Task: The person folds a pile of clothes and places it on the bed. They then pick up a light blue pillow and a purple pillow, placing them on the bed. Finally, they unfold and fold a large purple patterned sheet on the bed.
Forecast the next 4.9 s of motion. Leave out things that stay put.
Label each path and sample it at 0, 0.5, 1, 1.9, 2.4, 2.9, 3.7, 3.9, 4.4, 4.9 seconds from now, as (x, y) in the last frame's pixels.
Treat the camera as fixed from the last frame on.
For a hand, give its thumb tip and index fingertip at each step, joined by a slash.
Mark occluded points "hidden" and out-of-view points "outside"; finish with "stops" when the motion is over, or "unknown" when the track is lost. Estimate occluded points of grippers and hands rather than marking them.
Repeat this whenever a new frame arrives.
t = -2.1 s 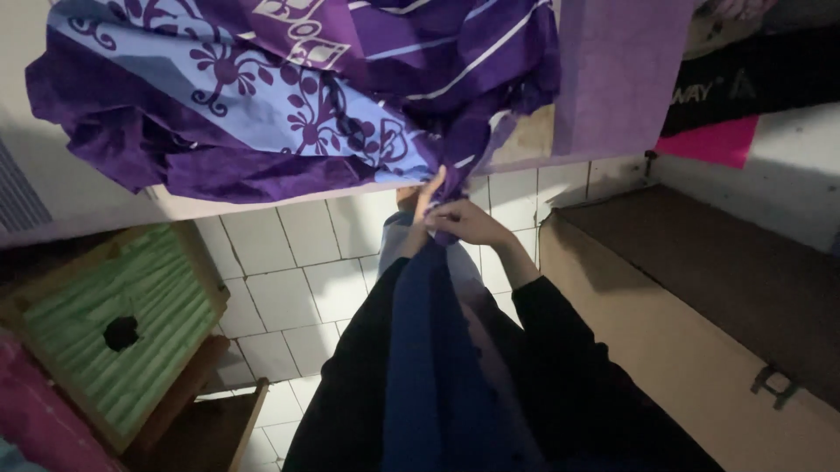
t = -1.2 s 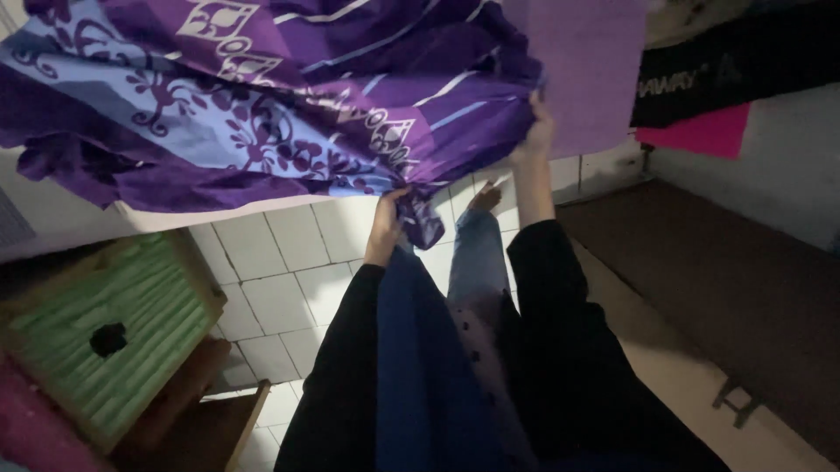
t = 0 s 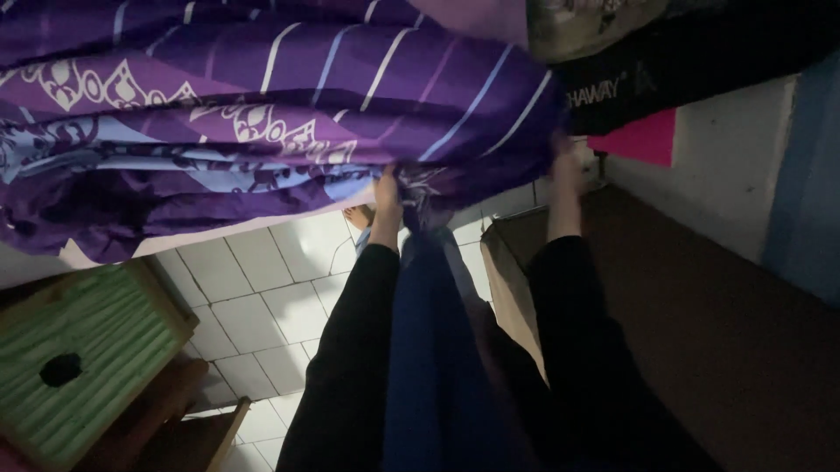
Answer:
purple patterned sheet: (289, 118) (282, 123) (272, 119) (229, 105) (257, 121) (258, 125) (245, 122) (266, 123) (258, 121) (228, 142)
left hand: (396, 157)/(395, 161) (366, 189)/(368, 201) (319, 199)/(292, 210) (350, 135)/(333, 113) (366, 137)/(358, 136) (190, 74)/(129, 33) (297, 140)/(276, 115) (328, 152)/(312, 135) (328, 163)/(319, 137) (194, 130)/(161, 141)
right hand: (554, 131)/(544, 132) (530, 167)/(535, 162) (540, 91)/(554, 77) outside (515, 36)/(521, 34) (495, 37)/(508, 41) (368, 5)/outside (290, 8)/outside outside (295, 175)/(294, 188)

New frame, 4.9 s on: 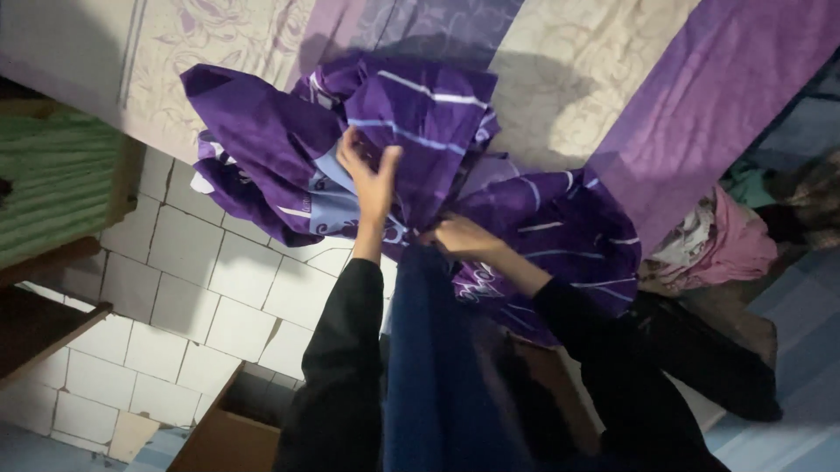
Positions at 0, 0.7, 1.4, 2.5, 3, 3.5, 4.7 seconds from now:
purple patterned sheet: (407, 177) (407, 185) (412, 176) (436, 154) (426, 158) (425, 156) (429, 138)
left hand: (394, 150)/(356, 130) (361, 120)/(361, 113) (331, 104)/(328, 93) (398, 151)/(360, 125) (360, 170)/(363, 166) (305, 165)/(310, 167) (254, 128)/(228, 123)
right hand: (434, 241)/(421, 245) (455, 158)/(474, 144) (482, 88)/(476, 82) (411, 219)/(418, 207) (428, 152)/(444, 137) (519, 106)/(514, 117) (592, 24)/(600, 22)

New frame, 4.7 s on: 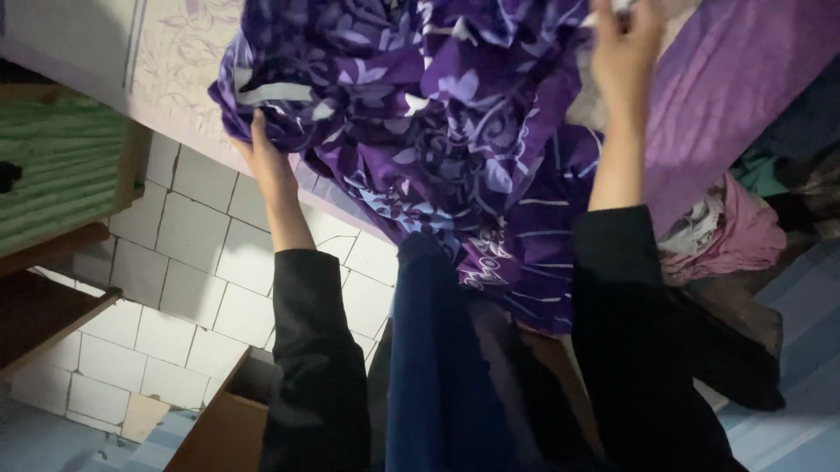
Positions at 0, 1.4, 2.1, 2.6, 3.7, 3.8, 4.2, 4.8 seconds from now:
purple patterned sheet: (433, 125) (443, 113) (448, 120) (450, 113) (456, 130) (457, 130) (458, 132) (456, 125)
left hand: (257, 114)/(232, 109) (283, 132)/(267, 123) (327, 128)/(313, 116) (348, 135)/(349, 120) (318, 133)/(305, 115) (354, 134)/(323, 121) (385, 151)/(383, 147) (354, 135)/(363, 120)
right hand: (600, 7)/(608, 4) (525, 10)/outside (458, 128)/(453, 102) unknown

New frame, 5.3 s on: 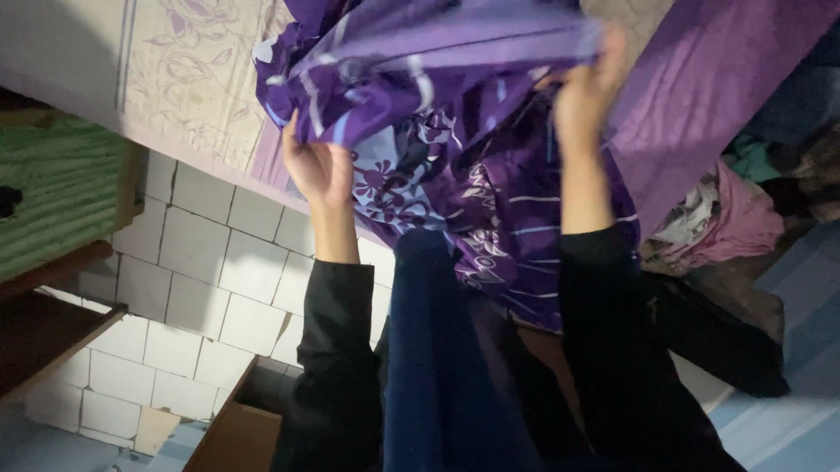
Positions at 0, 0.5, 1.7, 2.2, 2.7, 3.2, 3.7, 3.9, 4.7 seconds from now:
purple patterned sheet: (453, 118) (502, 126) (521, 150) (521, 143) (503, 143) (507, 150) (536, 174) (530, 166) (523, 166)
left hand: (299, 113)/(301, 88) (360, 86)/(366, 56) (546, 218)/(558, 211) (461, 148)/(473, 125) (500, 179)/(518, 151) (536, 215)/(539, 180) (391, 82)/(391, 74) (401, 86)/(393, 66) (480, 204)/(515, 197)
right hand: (577, 60)/(586, 32) (801, 71)/outside (596, 219)/(598, 202) (702, 255)/(739, 244) (598, 233)/(613, 219) (589, 205)/(591, 201) (753, 246)/(769, 243) (707, 209)/(730, 201) (547, 210)/(554, 154)

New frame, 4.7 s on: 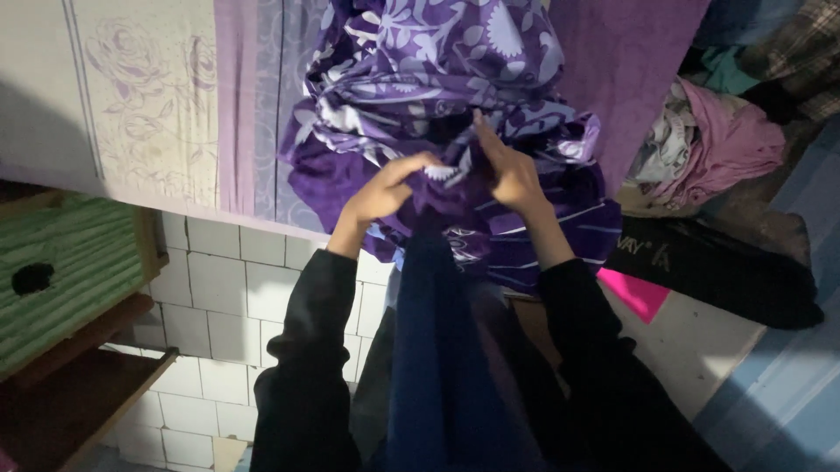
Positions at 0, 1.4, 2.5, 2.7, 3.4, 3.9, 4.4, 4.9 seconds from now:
purple patterned sheet: (446, 138) (475, 132) (420, 129) (416, 128) (419, 120) (401, 101) (387, 107) (384, 110)
left hand: (410, 185)/(439, 170) (468, 117)/(475, 93) (244, 112)/(234, 111) (278, 117)/(225, 102) (382, 64)/(367, 27) (259, 35)/(258, 43) (232, 64)/(168, 67) (348, 101)/(358, 79)
right hand: (492, 176)/(474, 118) (584, 186)/(580, 189) (594, 144)/(596, 144) (551, 143)/(561, 120) (381, 86)/(388, 53) (542, 108)/(546, 104) (557, 82)/(591, 71) (403, 109)/(386, 86)

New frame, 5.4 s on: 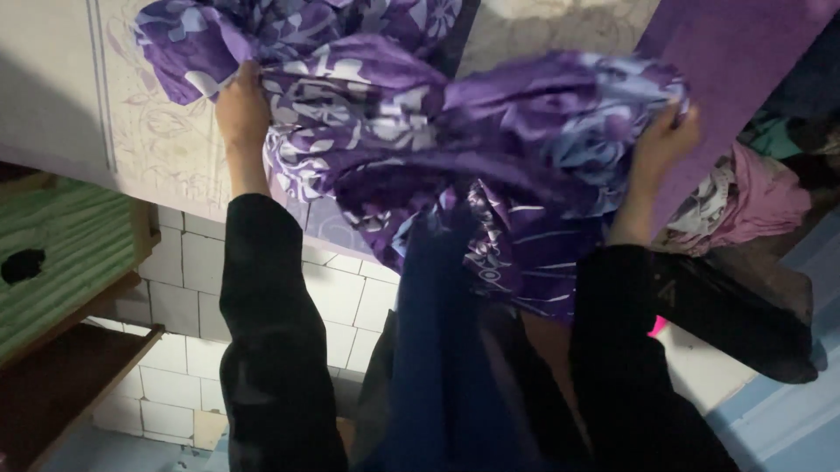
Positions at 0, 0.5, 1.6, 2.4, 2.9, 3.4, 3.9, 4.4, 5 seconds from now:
purple patterned sheet: (440, 131) (440, 119) (438, 108) (437, 93) (452, 94) (472, 120) (483, 158) (484, 160) (474, 162)
left hand: (257, 81)/(263, 74) (428, 168)/(414, 86) (349, 41)/(320, 6) (285, 92)/(238, 64) (362, 103)/(358, 82) (394, 166)/(396, 162) (322, 208)/(323, 203) (274, 243)/(269, 240) (444, 177)/(434, 143)
right hand: (674, 99)/(665, 119) (481, 142)/(493, 84) (539, 47)/(550, 30) (542, 68)/(536, 21) (488, 85)/(495, 46) (416, 222)/(422, 199) (402, 264)/(398, 272) (430, 229)/(424, 208) (577, 182)/(659, 173)

